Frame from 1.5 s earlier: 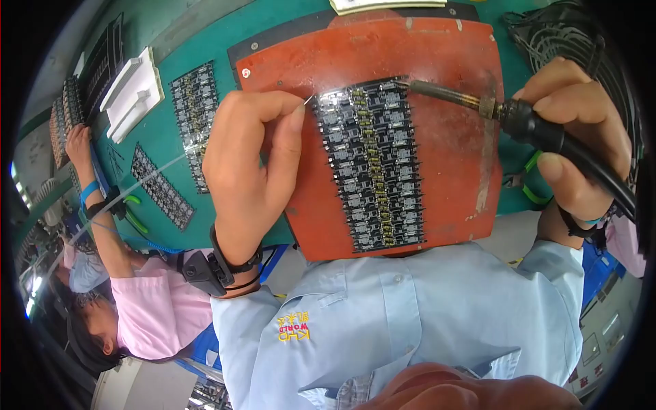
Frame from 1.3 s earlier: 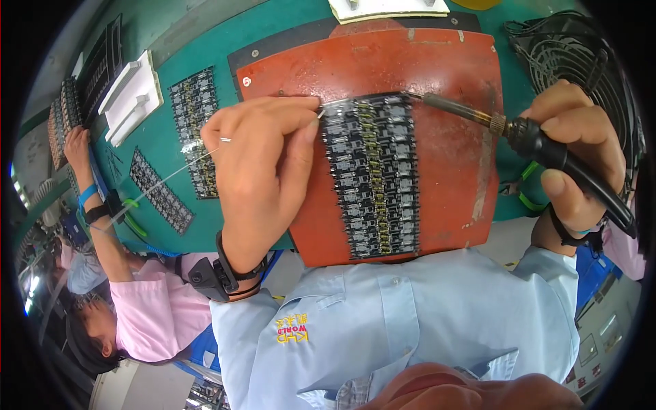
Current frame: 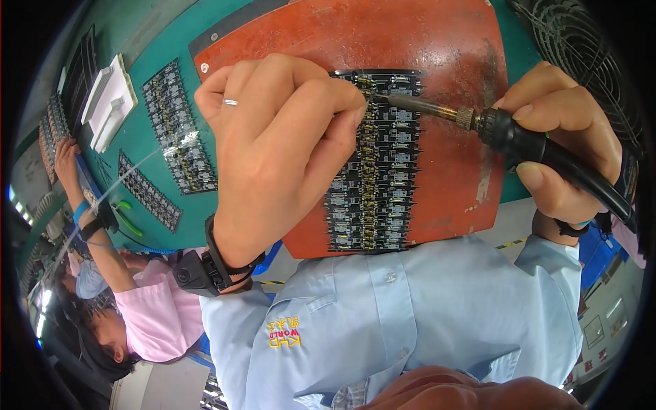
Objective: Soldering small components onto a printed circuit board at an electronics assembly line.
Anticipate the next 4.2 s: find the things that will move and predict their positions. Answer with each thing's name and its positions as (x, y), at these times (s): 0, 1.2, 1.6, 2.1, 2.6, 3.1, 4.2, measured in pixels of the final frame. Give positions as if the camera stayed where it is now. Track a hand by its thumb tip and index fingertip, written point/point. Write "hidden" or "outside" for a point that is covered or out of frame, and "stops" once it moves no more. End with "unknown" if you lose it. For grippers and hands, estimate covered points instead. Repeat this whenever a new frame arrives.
soldering iron with black handle: hidden (506, 135) (504, 140) (522, 142) (517, 144) (500, 136) (527, 132)
thin silver solder wire: (164, 149) (186, 148) (188, 149) (190, 144) (199, 151) (197, 138) (204, 177)
left hand: (340, 110)/(343, 102) (349, 124)/(354, 125) (349, 127)/(350, 127) (345, 127)/(350, 126) (348, 112)/(372, 71) (358, 105)/(384, 58) (385, 245)/(376, 189)

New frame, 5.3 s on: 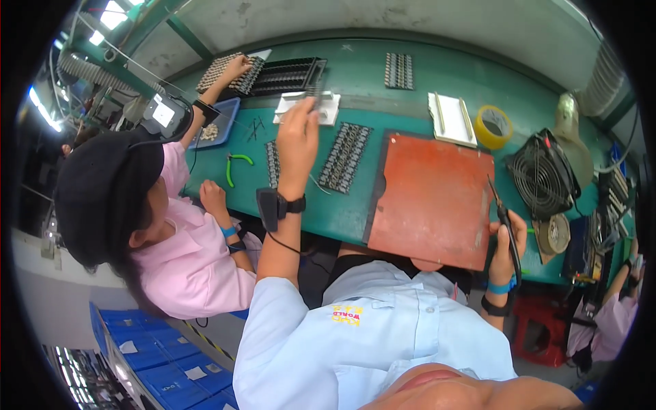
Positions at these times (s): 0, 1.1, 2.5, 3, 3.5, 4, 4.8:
black circuit board panel: (319, 84) (174, 179) stops
black circuit board panel: (344, 157) (350, 148) (425, 196) stops
black circuit board panel with connectors: (399, 71) (399, 71) (399, 71) (399, 71) (408, 62) (425, 90) (378, 76)
left hand: (313, 114)/(310, 102) (359, 174)/(340, 142) (422, 241)/(422, 188) (403, 83)/(377, 70) (394, 73)/(385, 63) (397, 127)/(383, 97) (366, 96)/(361, 81)

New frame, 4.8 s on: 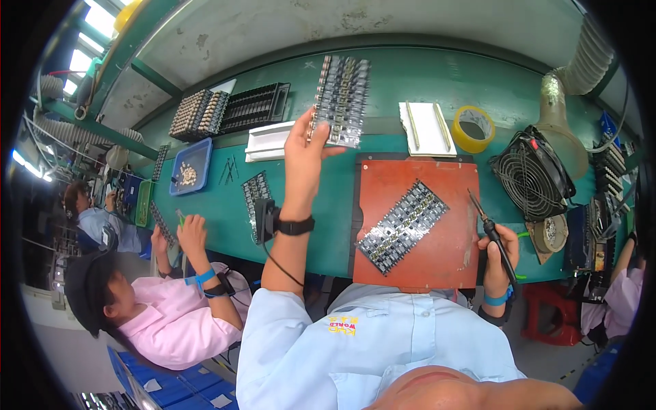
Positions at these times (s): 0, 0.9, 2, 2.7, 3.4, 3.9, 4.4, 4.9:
soldering iron with black handle: (489, 227) (492, 226) (495, 222) (502, 214) (488, 241) (475, 240) (480, 239) (444, 272)
thin silver solder wire: hidden hidden hidden hidden (448, 284) (416, 255) (399, 270) (338, 291)
black circuit board panel with connectors: (340, 101) (371, 87) stops
left hand: (331, 126)/(325, 108) (367, 98)/(360, 91) outside (256, 238)/(260, 225) (422, 287)/(421, 284) (358, 244)/(350, 236) (314, 280)/(307, 268) (391, 302)/(394, 293)
right hand: (494, 244)/(497, 227) (495, 240)/(497, 223) (498, 236)/(501, 217) (506, 229)/(508, 211) (491, 273)/(494, 242) (469, 275)/(480, 240) (473, 273)/(487, 239) (438, 302)/(440, 281)

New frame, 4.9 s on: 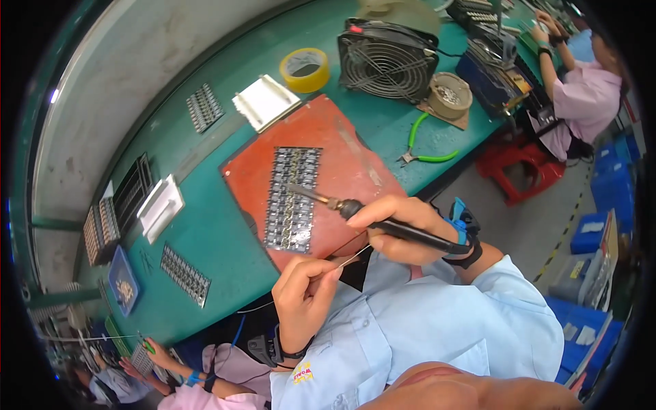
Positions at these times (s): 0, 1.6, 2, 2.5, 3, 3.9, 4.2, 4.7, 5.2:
soldering iron with black handle: (352, 209) (329, 146) (387, 178) (405, 198) (404, 206) (392, 219) (410, 206) (398, 203) (388, 219)
thin silver solder wire: (269, 303) (249, 288) (258, 282) (260, 284) (268, 276) (270, 283) (271, 285) (268, 288) (266, 281)
left hand: (334, 276)/(329, 265) (296, 250)/(292, 249) (316, 247)/(311, 244) (317, 249)/(313, 245) (327, 240)/(323, 244) (327, 238)/(323, 243) (341, 225)/(337, 227) (337, 229)/(331, 230) (331, 242)/(328, 243)
right hand: (374, 240)/(353, 220) (346, 174)/(328, 147) (410, 200)/(389, 170) (420, 214)/(412, 179) (422, 227)/(412, 194) (411, 237)/(400, 207) (425, 216)/(413, 195) (418, 210)/(406, 193) (404, 229)/(396, 205)

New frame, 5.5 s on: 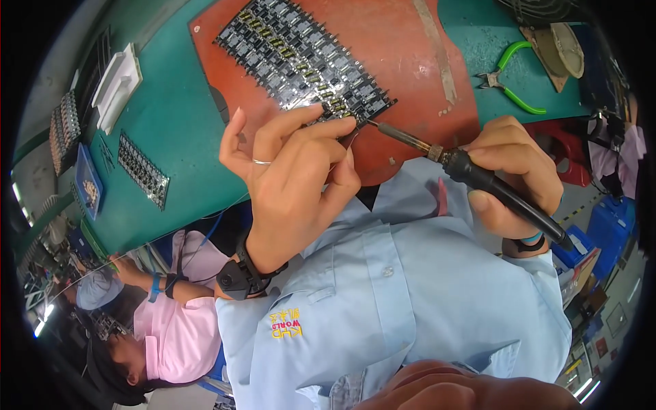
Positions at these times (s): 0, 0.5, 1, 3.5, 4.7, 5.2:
soldering iron with black handle: (458, 164) (447, 159) (453, 159) (450, 155) (578, 115) (457, 160)
thin silver solder wire: (238, 202) (238, 201) (238, 200) (238, 197) (214, 211) (215, 208)
right hand: (470, 189)/(477, 153) (464, 198)/(468, 149) (474, 200)/(475, 147) (468, 201)/(469, 143) (583, 146)/(583, 113) (470, 191)/(482, 147)

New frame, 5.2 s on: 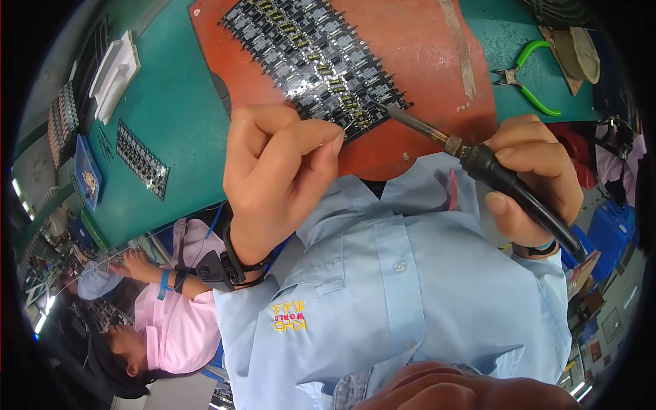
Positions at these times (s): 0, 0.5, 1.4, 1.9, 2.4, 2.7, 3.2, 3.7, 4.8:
soldering iron with black handle: (479, 162) (468, 153) (459, 164) (462, 160) (461, 159) (481, 155) (476, 147) (470, 141) (459, 154)
thin silver solder wire: (219, 204) (222, 199) (228, 203) (224, 203) (225, 201) (224, 204) (198, 207) (200, 207) (215, 233)
left hand: (322, 141)/(325, 128) (330, 137)/(335, 124) (331, 141)/(337, 141) (332, 140)/(337, 140) (333, 140)/(335, 140) (333, 145)/(335, 144) (332, 145)/(333, 147) (332, 145)/(333, 148) (328, 139)/(329, 133)
right hand: (489, 195)/(506, 151) (483, 196)/(492, 145) (473, 204)/(484, 157) (477, 205)/(491, 153) (478, 201)/(486, 154) (490, 207)/(501, 152) (500, 194)/(502, 140) (499, 184)/(494, 135) (484, 201)/(487, 146)

